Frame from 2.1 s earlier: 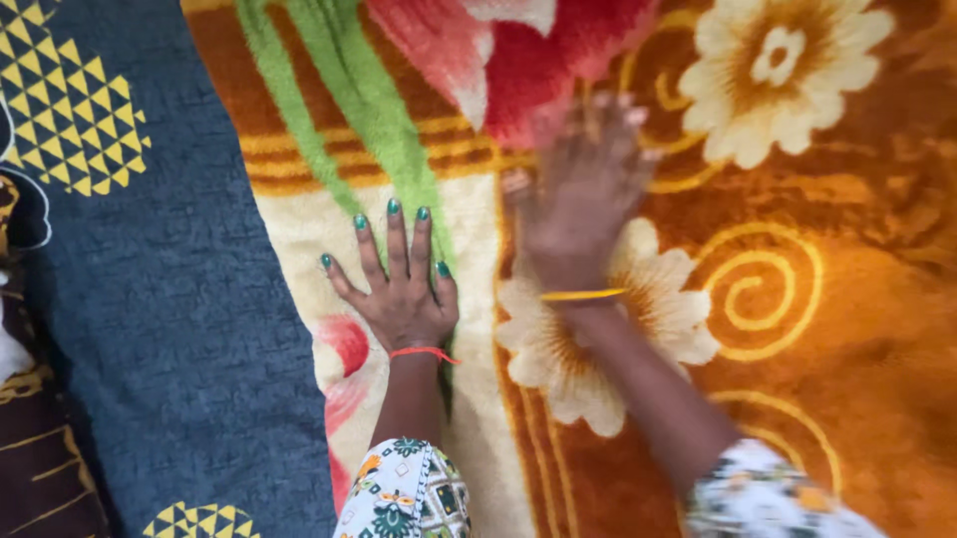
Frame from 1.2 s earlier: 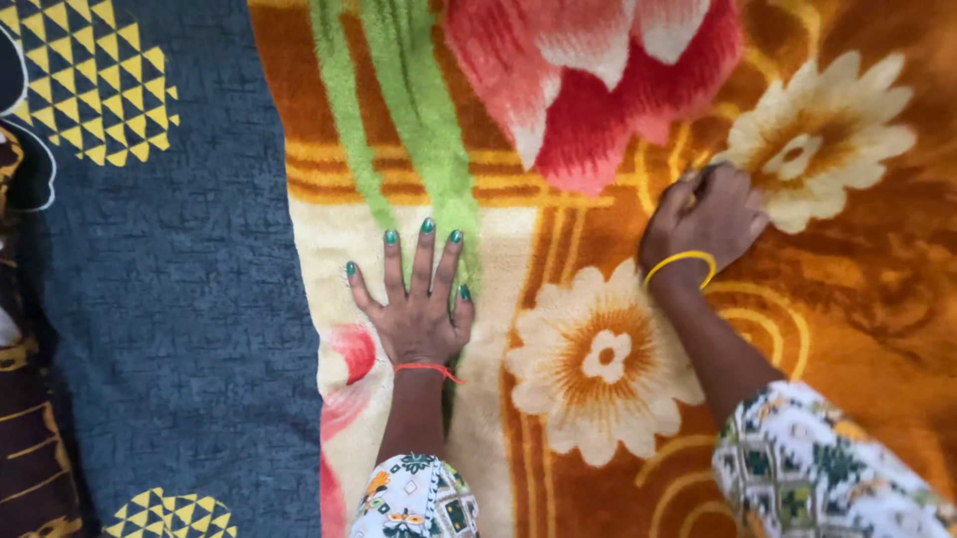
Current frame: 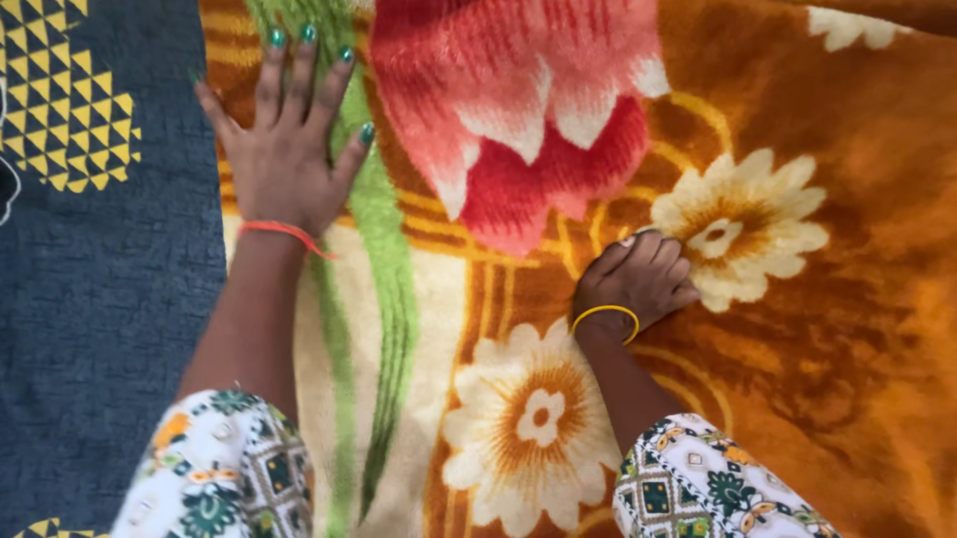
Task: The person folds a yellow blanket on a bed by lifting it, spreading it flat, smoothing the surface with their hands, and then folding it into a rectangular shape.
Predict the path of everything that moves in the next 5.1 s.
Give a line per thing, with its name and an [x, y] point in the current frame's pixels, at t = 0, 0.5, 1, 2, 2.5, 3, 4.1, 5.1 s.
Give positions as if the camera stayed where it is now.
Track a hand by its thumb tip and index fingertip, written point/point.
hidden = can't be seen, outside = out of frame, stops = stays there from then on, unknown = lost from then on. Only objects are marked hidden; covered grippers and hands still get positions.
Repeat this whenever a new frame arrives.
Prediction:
left hand: [366, 131]/[343, 57] [497, 316]/[489, 256] [424, 470]/[415, 416] [415, 464]/[407, 403] [419, 467]/[410, 406] [418, 464]/[409, 401] [422, 448]/[416, 385] [399, 470]/[389, 408]
right hand: [621, 238]/[638, 240] [625, 248]/[644, 244] [636, 241]/[655, 235] [787, 465]/[838, 412] [483, 478]/[484, 408] [868, 529]/[931, 504] outside [779, 385]/[828, 334]

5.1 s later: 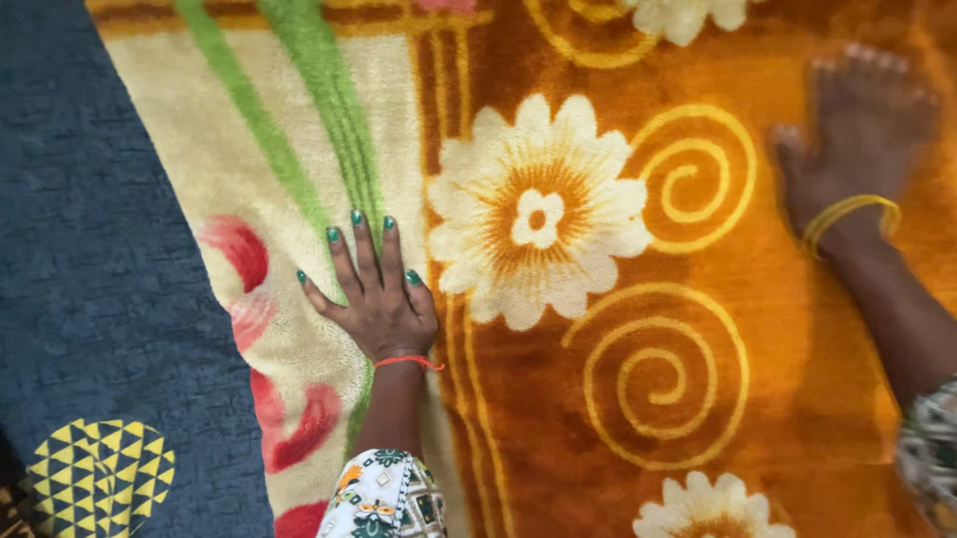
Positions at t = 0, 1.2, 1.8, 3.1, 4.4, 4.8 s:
left hand: [412, 282]/[391, 220] [508, 251]/[513, 206] [354, 147]/[307, 94] [348, 408]/[325, 350] outside outside
right hand: [771, 137]/[823, 72] [571, 180]/[598, 138] [577, 207]/[608, 162] [488, 292]/[535, 234] outside outside

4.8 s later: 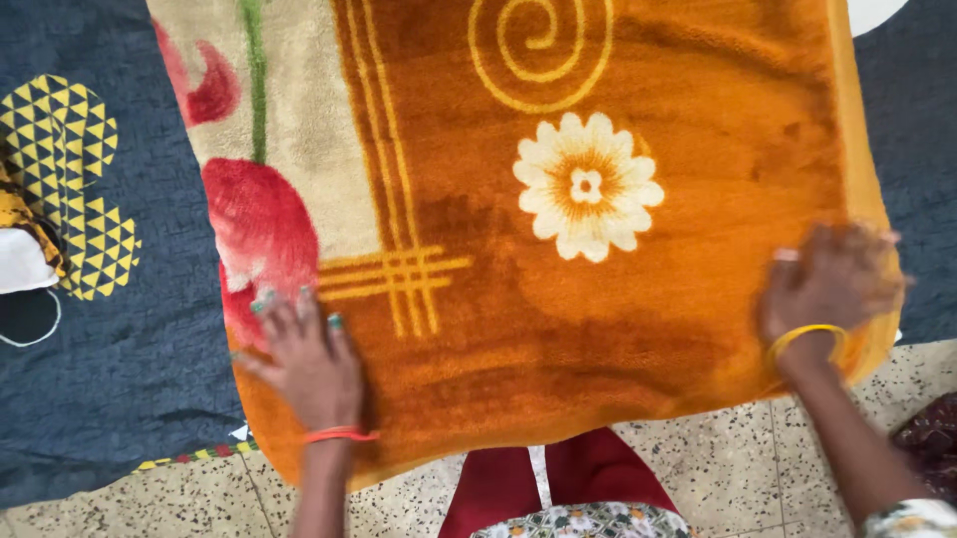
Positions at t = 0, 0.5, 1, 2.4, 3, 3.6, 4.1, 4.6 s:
orange-yellow floral blanket: [535, 179] [535, 179] [535, 179] [503, 190] outside stops
left hand: [346, 316]/[315, 276] [460, 354]/[439, 306] [355, 365]/[332, 331] [602, 313]/[605, 268] [602, 316]/[608, 269] [602, 200]/[608, 145] [582, 57]/outside [559, 83]/[573, 23]
right hand: [762, 246]/[805, 215] [623, 304]/[635, 254] [748, 284]/[785, 244] [889, 381]/[843, 407] [789, 300]/[809, 253] [712, 204]/[719, 145] outside outside

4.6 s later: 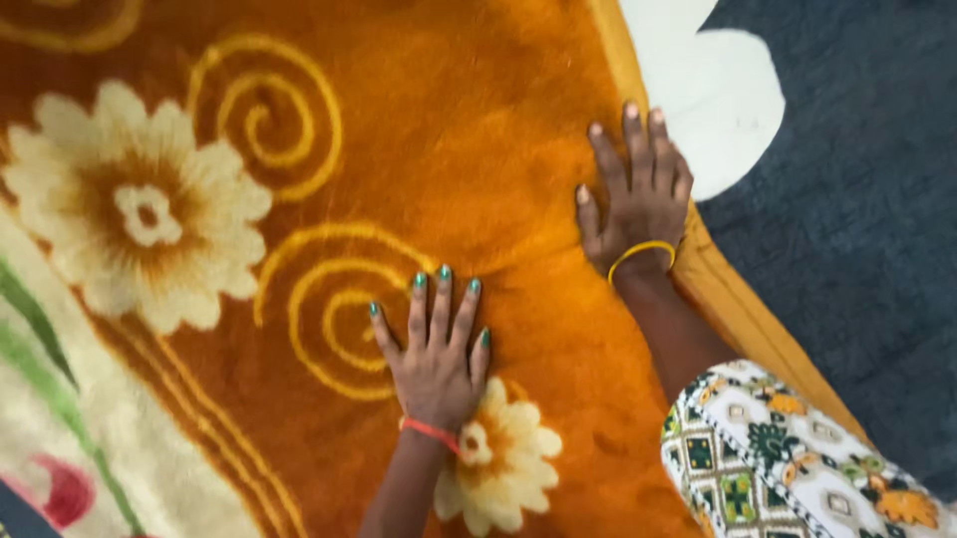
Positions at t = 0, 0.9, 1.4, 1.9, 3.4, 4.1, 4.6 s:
orange-yellow floral blanket: [329, 262] [329, 262] [287, 235] [277, 242] [299, 215] [297, 203] [287, 182]
left hand: [482, 331]/[473, 281] [572, 18]/outside outside outside [342, 180]/[318, 112] [339, 174]/[318, 106] [342, 181]/[325, 119]
right hand: [585, 191]/[597, 127] [583, 216]/[594, 160] [580, 221]/[595, 166] [584, 222]/[602, 170] [589, 117]/[629, 107] [518, 133]/[541, 81] [517, 128]/[540, 67]

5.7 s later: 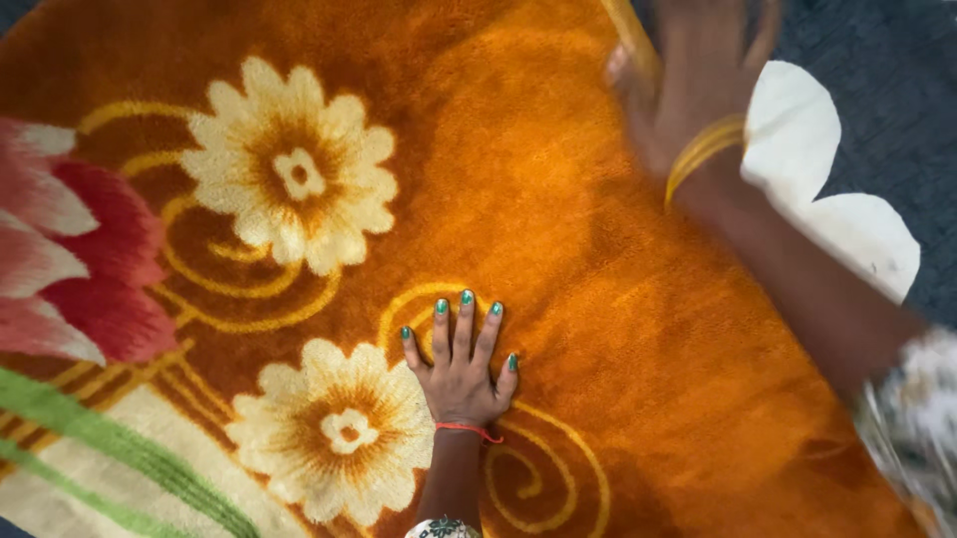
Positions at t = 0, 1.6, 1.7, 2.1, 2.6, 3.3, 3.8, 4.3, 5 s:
left hand: [509, 352]/[497, 307] outside outside [388, 158]/[333, 89] [411, 203]/[357, 145] [328, 388]/[272, 344] [274, 373]/[221, 333] [324, 326]/[277, 288] [334, 326]/[289, 292]

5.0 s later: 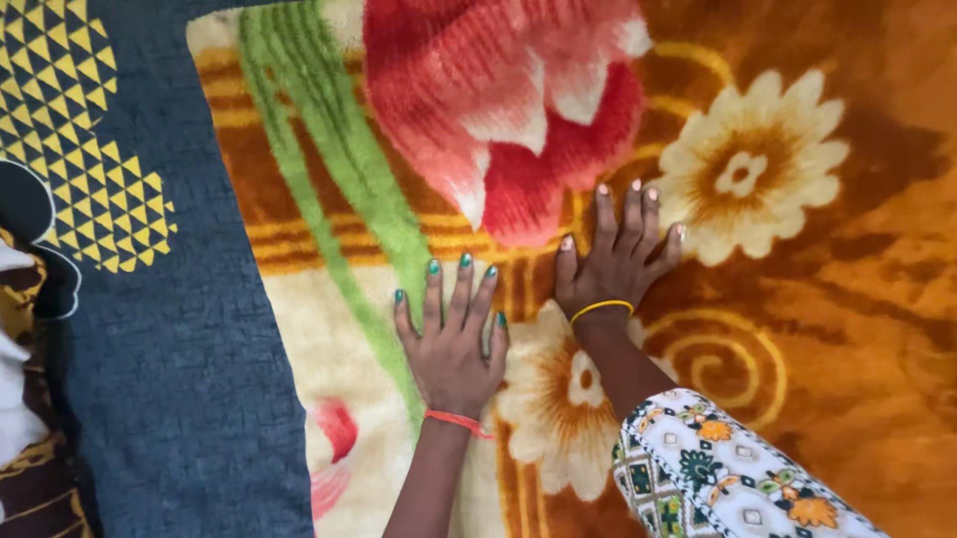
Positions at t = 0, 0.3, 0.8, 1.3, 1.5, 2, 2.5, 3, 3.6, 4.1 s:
left hand: [499, 323]/[490, 270] [447, 181]/[421, 122] [401, 149]/[341, 91] [382, 311]/[354, 256] [386, 329]/[339, 282] [431, 536]/[416, 488] outside/[396, 491] [408, 520]/[400, 460] outside outside
right hand: [567, 236]/[605, 187] [562, 248]/[597, 198] [566, 259]/[598, 211] [572, 254]/[605, 207] [575, 256]/[610, 208] [570, 264]/[599, 215] [539, 297]/[572, 278] outside/[724, 526] outside outside

